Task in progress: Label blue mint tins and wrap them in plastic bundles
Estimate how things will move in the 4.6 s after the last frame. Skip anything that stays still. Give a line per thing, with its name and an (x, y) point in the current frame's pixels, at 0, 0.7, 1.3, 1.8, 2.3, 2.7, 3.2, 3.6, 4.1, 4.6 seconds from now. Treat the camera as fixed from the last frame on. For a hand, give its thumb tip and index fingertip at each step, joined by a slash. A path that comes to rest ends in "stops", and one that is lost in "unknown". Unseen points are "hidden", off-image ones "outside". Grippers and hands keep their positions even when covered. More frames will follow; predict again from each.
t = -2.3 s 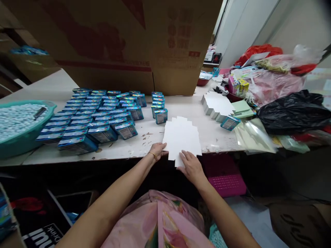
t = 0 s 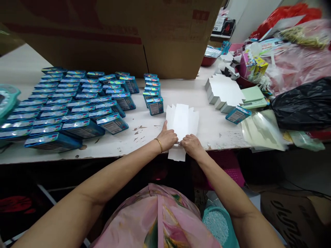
white and blue cardboard tray: (182, 127) (182, 127) (181, 126) (179, 124) (177, 124) (176, 124) (179, 126) (178, 130) (177, 133) (162, 160)
left hand: (174, 141)/(172, 146) (181, 142)/(180, 146) (182, 142)/(180, 146) (182, 140)/(182, 141) (177, 143)/(179, 141) (176, 141)/(180, 139) (178, 151)/(179, 150) (171, 156)/(172, 155) (168, 115)/(165, 113) (164, 132)/(166, 133)
right hand: (184, 142)/(184, 147) (186, 148)/(189, 133) (189, 158)/(184, 143) (189, 148)/(184, 141) (188, 145)/(185, 138) (188, 148)/(185, 135) (186, 149)/(182, 139) (180, 154)/(177, 144) (192, 118)/(194, 114) (176, 134)/(172, 134)

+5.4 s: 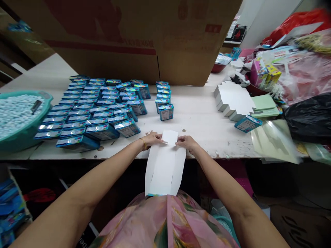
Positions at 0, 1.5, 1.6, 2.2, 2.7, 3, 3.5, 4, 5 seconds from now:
white and blue cardboard tray: (165, 167) (172, 144) (172, 140) (172, 141) (169, 141) (174, 148) (172, 146) (160, 149) (161, 141)
left hand: (165, 142)/(164, 141) (172, 166)/(172, 152) (170, 161)/(170, 148) (167, 152)/(163, 151) (169, 157)/(163, 149) (164, 140)/(163, 138) (162, 139)/(165, 137) (154, 141)/(152, 143) (153, 93)/(158, 93)
right hand: (176, 144)/(176, 141) (192, 137)/(191, 138) (192, 138)/(192, 139) (178, 152)/(180, 150) (179, 134)/(176, 132) (179, 139)/(174, 137) (182, 138)/(179, 137) (167, 128)/(164, 121) (174, 96)/(169, 94)

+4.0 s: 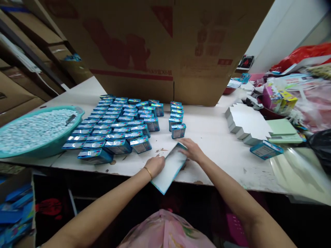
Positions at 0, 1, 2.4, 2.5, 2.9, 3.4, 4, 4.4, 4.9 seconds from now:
white and blue cardboard tray: (171, 169) (172, 161) (173, 168) (174, 168) (175, 165) (175, 167) (176, 162) (173, 166) (173, 166)
three blue mint tins: (177, 126) (177, 125) (175, 145) (174, 142) stops
three blue mint tins: (176, 108) (176, 108) (176, 108) (176, 108) (176, 108) (177, 114) (198, 156) (202, 159) (207, 162)
left hand: (165, 160)/(163, 161) (169, 113)/(173, 112) (173, 160)/(164, 141) (171, 159)/(163, 141) (167, 157)/(164, 140) (170, 159)/(164, 140) (165, 168)/(166, 155) (173, 169)/(169, 155) (196, 160)/(196, 150)
right hand: (180, 148)/(177, 140) (188, 117)/(183, 114) (174, 154)/(165, 142) (172, 155)/(164, 144) (171, 123)/(174, 105) (173, 119)/(175, 104) (197, 167)/(195, 145) (206, 173)/(205, 143) (226, 161)/(216, 149)

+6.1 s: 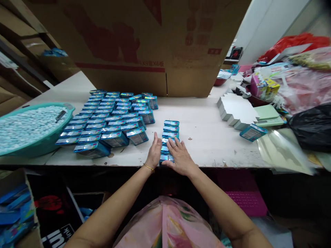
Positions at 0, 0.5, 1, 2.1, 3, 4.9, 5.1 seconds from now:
clear plastic bag: hidden (288, 147) (290, 145) (168, 129) (170, 134) (171, 116) (170, 122)
right hand: (164, 162)/(166, 141) (271, 151)/(274, 152) (289, 144)/(285, 147) (181, 150)/(178, 142) (174, 141)/(178, 148) (181, 127)/(179, 129) (182, 133)/(183, 132)

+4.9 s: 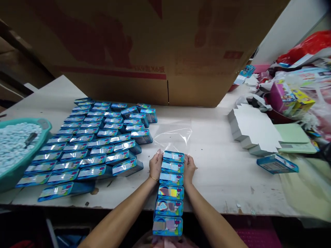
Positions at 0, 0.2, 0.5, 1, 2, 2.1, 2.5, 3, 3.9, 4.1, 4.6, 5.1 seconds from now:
three blue mint tins: (172, 167) (172, 167) (172, 167) (172, 167) (172, 167) (172, 167) (172, 167) (172, 167) (172, 167) (178, 172) (179, 167) (179, 167)
clear plastic bag: (173, 139) (172, 147) (174, 147) (173, 147) (176, 147) (175, 150) (177, 149) (179, 156) (170, 192) (174, 179) (175, 168) (176, 164)
right hand: (186, 157)/(183, 157) (187, 165)/(187, 160) (188, 168)/(186, 162) (187, 162)/(185, 163) (186, 171)/(183, 169) (185, 177)/(182, 174) (188, 173)/(187, 178) (186, 188)/(186, 193) (183, 244)/outside (186, 222)/(185, 232) (169, 218)/(162, 208) (170, 212)/(165, 210)

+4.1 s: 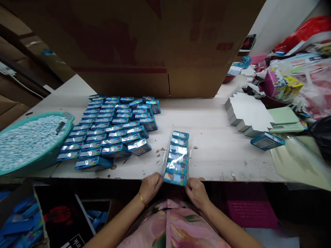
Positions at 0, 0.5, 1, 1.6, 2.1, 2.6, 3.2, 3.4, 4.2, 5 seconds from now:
white and blue cardboard tray: hidden (175, 171) (175, 171) (182, 154) (188, 166) (188, 164) (185, 167) (188, 157) (197, 108) (197, 108)
three blue mint tins: (179, 143) (179, 137) (179, 137) (180, 135) (198, 151) (196, 150) (195, 152) (198, 143) (206, 102) (206, 102)
three blue mint tins: (176, 169) (177, 160) (177, 160) (175, 157) (175, 161) (174, 160) (172, 162) (174, 150) (190, 102) (190, 102)
clear plastic bag: (177, 157) (177, 148) (178, 145) (179, 146) (186, 157) (186, 156) (182, 158) (184, 148) (197, 104) (197, 104)
left hand: (161, 178)/(160, 184) (164, 168)/(163, 169) (164, 168)/(162, 170) (165, 171)/(164, 161) (161, 170)/(161, 160) (162, 174)/(162, 160) (161, 165)/(159, 167) (166, 142)/(164, 144) (182, 103)/(178, 101) (146, 170)/(148, 167)
right hand: (187, 183)/(187, 191) (174, 180)/(168, 175) (174, 177)/(170, 177) (185, 122)/(188, 126) (204, 152)/(202, 151) (202, 153)/(200, 154) (207, 144)/(208, 144) (209, 130)/(211, 131) (232, 118)/(237, 115) (249, 119)/(248, 122)

